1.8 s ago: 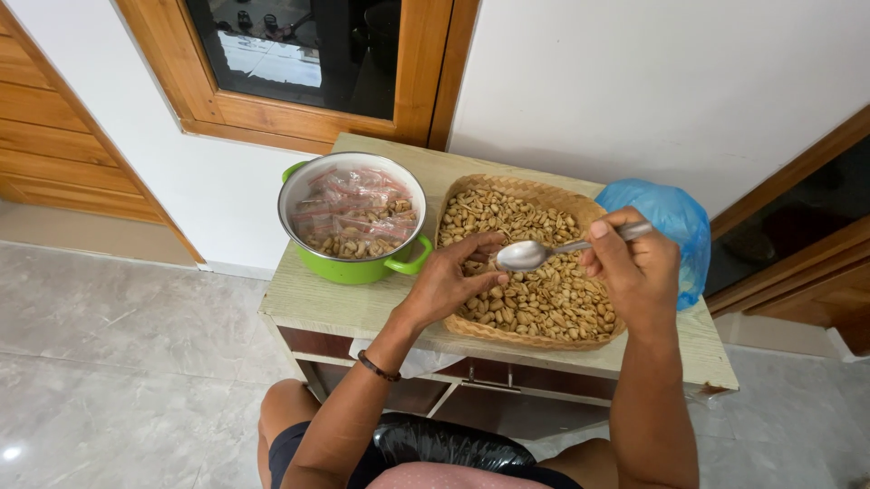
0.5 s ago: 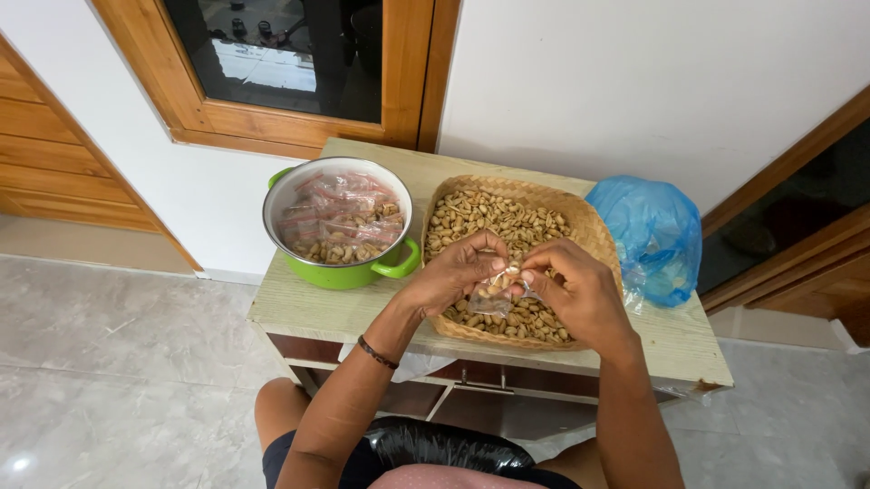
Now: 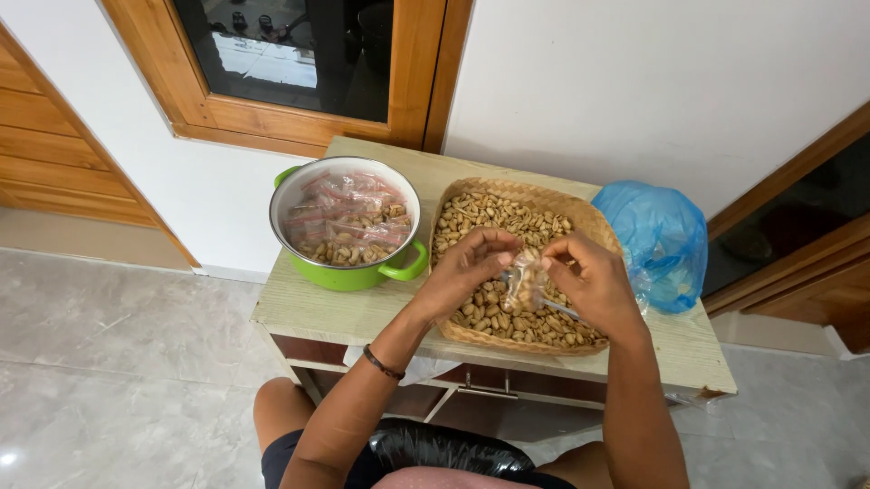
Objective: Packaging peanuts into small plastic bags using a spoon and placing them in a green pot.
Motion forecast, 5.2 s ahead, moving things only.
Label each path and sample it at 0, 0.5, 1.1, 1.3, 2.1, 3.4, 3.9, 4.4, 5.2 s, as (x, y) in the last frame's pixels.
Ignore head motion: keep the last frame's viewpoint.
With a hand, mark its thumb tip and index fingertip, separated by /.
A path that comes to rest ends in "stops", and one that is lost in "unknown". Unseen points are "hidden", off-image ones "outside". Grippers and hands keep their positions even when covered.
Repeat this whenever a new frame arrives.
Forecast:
metal spoon: (555, 306) (555, 306) (555, 306) (555, 306) (582, 275) (581, 252) (577, 253) (544, 289) (544, 289)
small clear zip bag: (523, 281) (514, 264) (506, 267) (503, 267) (489, 255) (495, 257) (501, 259) (501, 269) (507, 275)
left hand: (508, 255)/(513, 237) (526, 290)/(515, 235) (522, 287)/(515, 236) (520, 281)/(512, 233) (507, 273)/(492, 219) (514, 276)/(495, 223) (518, 273)/(495, 221) (511, 280)/(513, 230) (514, 290)/(522, 265)
right hand: (548, 258)/(545, 257) (536, 251)/(535, 255) (514, 265)/(518, 267) (563, 273)/(567, 262) (628, 286)/(624, 286) (642, 267)/(627, 273) (634, 290)/(612, 290) (594, 307)/(590, 273) (540, 257)/(531, 259)

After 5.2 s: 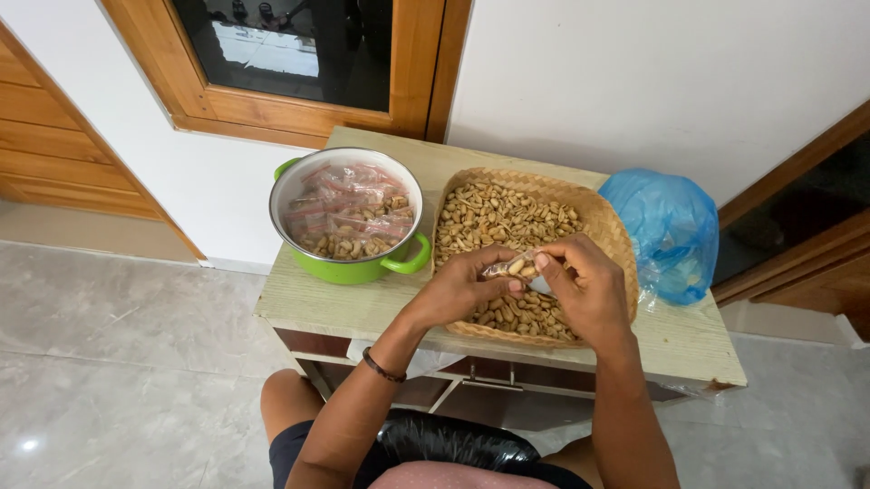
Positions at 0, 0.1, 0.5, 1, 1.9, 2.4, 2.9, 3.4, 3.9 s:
small clear zip bag: (513, 269) (516, 264) (512, 260) (511, 265) (504, 259) (508, 276) (504, 276) (505, 282) (505, 287)
left hand: (519, 284)/(528, 258) (518, 281)/(528, 253) (513, 276)/(526, 253) (515, 273)/(521, 265) (510, 271)/(516, 252) (506, 257)/(512, 253) (504, 257)/(508, 255) (510, 268)/(511, 263) (507, 266)/(507, 262)
right hand: (546, 250)/(537, 252) (554, 254)/(541, 243) (533, 264)/(534, 251) (520, 285)/(520, 256) (526, 262)/(523, 250) (535, 248)/(525, 254) (519, 264)/(514, 260) (521, 264)/(519, 270) (518, 268)/(518, 275)

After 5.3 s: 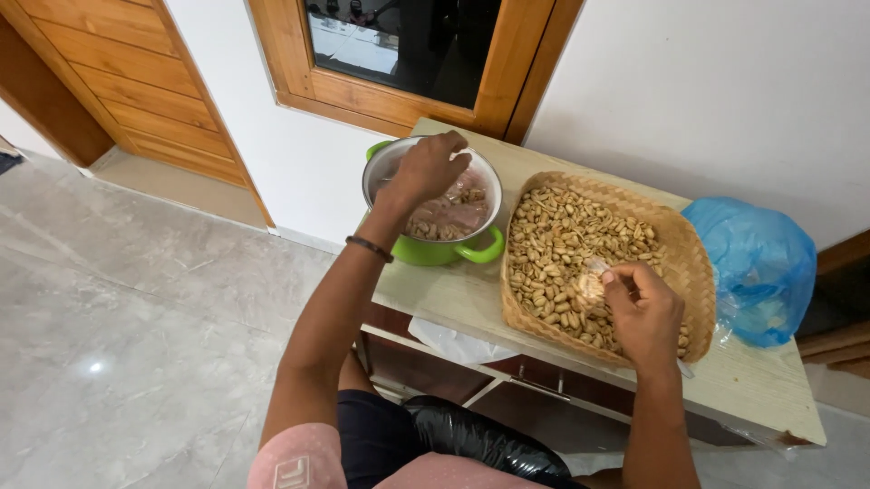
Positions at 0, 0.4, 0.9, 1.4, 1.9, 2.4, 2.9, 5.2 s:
small clear zip bag: (591, 285) (593, 258) (528, 165) (468, 151) (463, 168) (460, 165) hidden hidden
left hand: (470, 159)/(465, 148) (469, 176)/(457, 169) (469, 186)/(458, 182) (461, 178)/(456, 177) (460, 177)/(459, 172) (441, 169)/(451, 166) (446, 153)/(455, 154) (445, 190)/(440, 188)
right hand: (609, 272)/(608, 276) (617, 250)/(613, 249) (544, 154)/(539, 155) (480, 140)/(470, 140) (467, 161)/(467, 163) (471, 158)/(461, 161) (550, 188)/(534, 170) outside/(869, 485)

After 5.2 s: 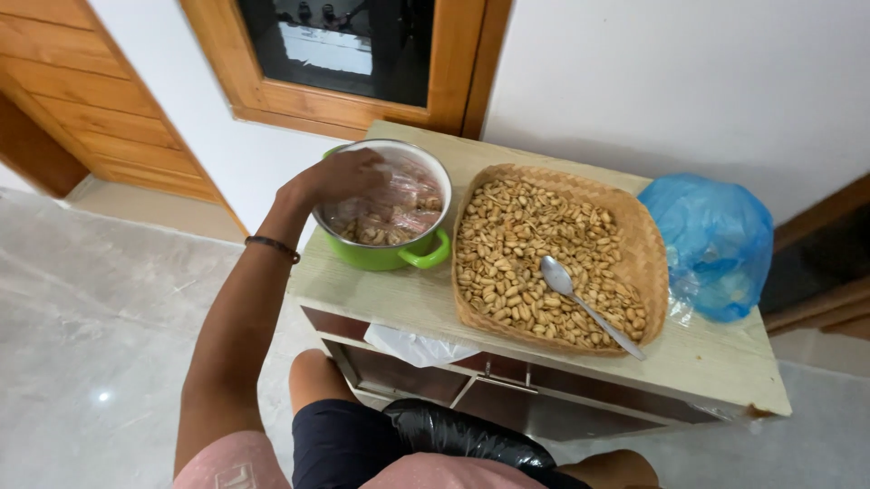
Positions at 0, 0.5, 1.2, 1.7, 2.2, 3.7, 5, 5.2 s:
small clear zip bag: (681, 302) (681, 302) (697, 268) (566, 231) (540, 240) (547, 253) (550, 247) (550, 246)
left hand: (386, 197)/(386, 194) (469, 209)/(467, 164) (552, 237)/(565, 212) (539, 231)/(550, 230) (544, 231)/(546, 228) (538, 246)/(548, 239) (555, 265)/(565, 222) (557, 266)/(565, 220)
right hand: outside/(846, 455) (698, 318)/(734, 289) (704, 282)/(702, 274) (587, 236)/(582, 228) (543, 244)/(546, 220) (551, 253)/(551, 217) (573, 248)/(553, 231) (573, 248)/(555, 226)

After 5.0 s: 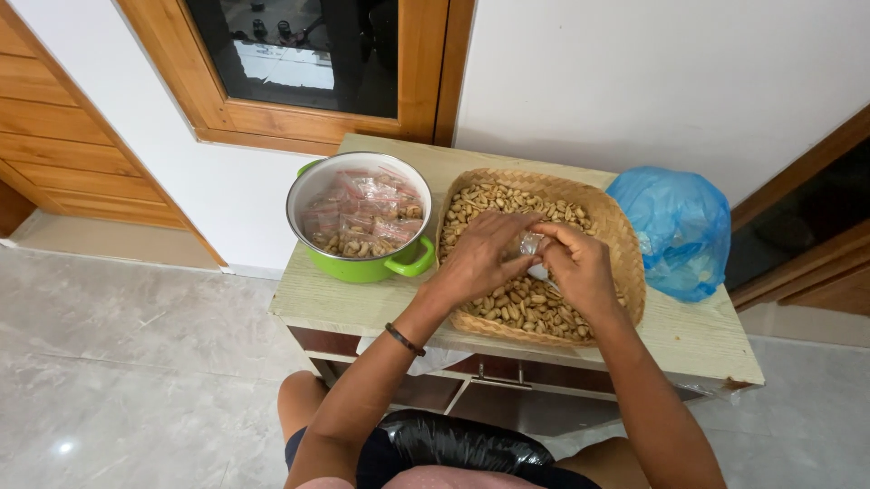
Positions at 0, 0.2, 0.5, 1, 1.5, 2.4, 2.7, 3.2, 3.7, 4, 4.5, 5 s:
metal spoon: (548, 281) (548, 281) (548, 281) (567, 268) (612, 291) (570, 300) (611, 273) (582, 217) (587, 208) (569, 274) (569, 284) (569, 282)
small clear zip bag: (529, 244) (529, 244) (522, 237) (507, 228) (502, 227) (501, 233) (505, 235) (511, 246) (508, 241) (507, 237) stops
left hand: (536, 262)/(542, 220) (537, 262)/(541, 218) (532, 259)/(532, 212) (524, 250)/(516, 199) (518, 247)/(509, 197) (521, 252)/(510, 200) (521, 256)/(514, 200) (527, 267)/(527, 208) (523, 260)/(522, 205) (521, 255)/(514, 202) (522, 254)/(514, 204) (524, 246)/(514, 201)
right hand: (551, 244)/(531, 229) (551, 244)/(533, 224) (566, 239)/(552, 226) (585, 290)/(589, 286) (686, 320)/(662, 310) (630, 295)/(612, 303) (677, 270)/(661, 277) (630, 178)/(613, 197) (654, 174)/(635, 195) (613, 247)/(601, 259) (608, 281)/(597, 287) (611, 279)/(594, 286)

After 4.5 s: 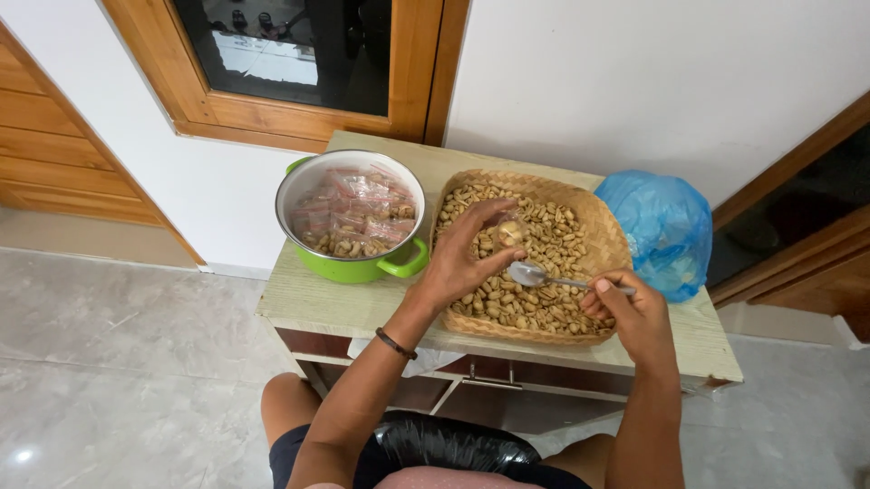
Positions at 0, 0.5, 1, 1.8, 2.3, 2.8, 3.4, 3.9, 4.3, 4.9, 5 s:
metal spoon: (565, 283) (565, 281) (561, 282) (559, 253) (562, 306) stops
small clear zip bag: (504, 234) (503, 231) (508, 242) (505, 237) (506, 248) (512, 260) (511, 257) (513, 254) (514, 260) stops
left hand: (519, 252)/(513, 203) (521, 244)/(512, 199) (515, 252)/(520, 224) (508, 254)/(505, 196) (522, 266)/(521, 199) (517, 265)/(522, 192) (520, 265)/(521, 241) (514, 257)/(517, 250) (517, 262)/(517, 256) stops
right hand: (600, 280)/(589, 286) (604, 277)/(586, 284) (594, 276)/(578, 285) (580, 282)/(568, 282) (636, 297)/(622, 279) (539, 256)/(527, 236) (532, 240)/(532, 240) (529, 252)/(528, 224) (524, 268)/(524, 230) (530, 264)/(528, 253) (534, 259)/(533, 248)

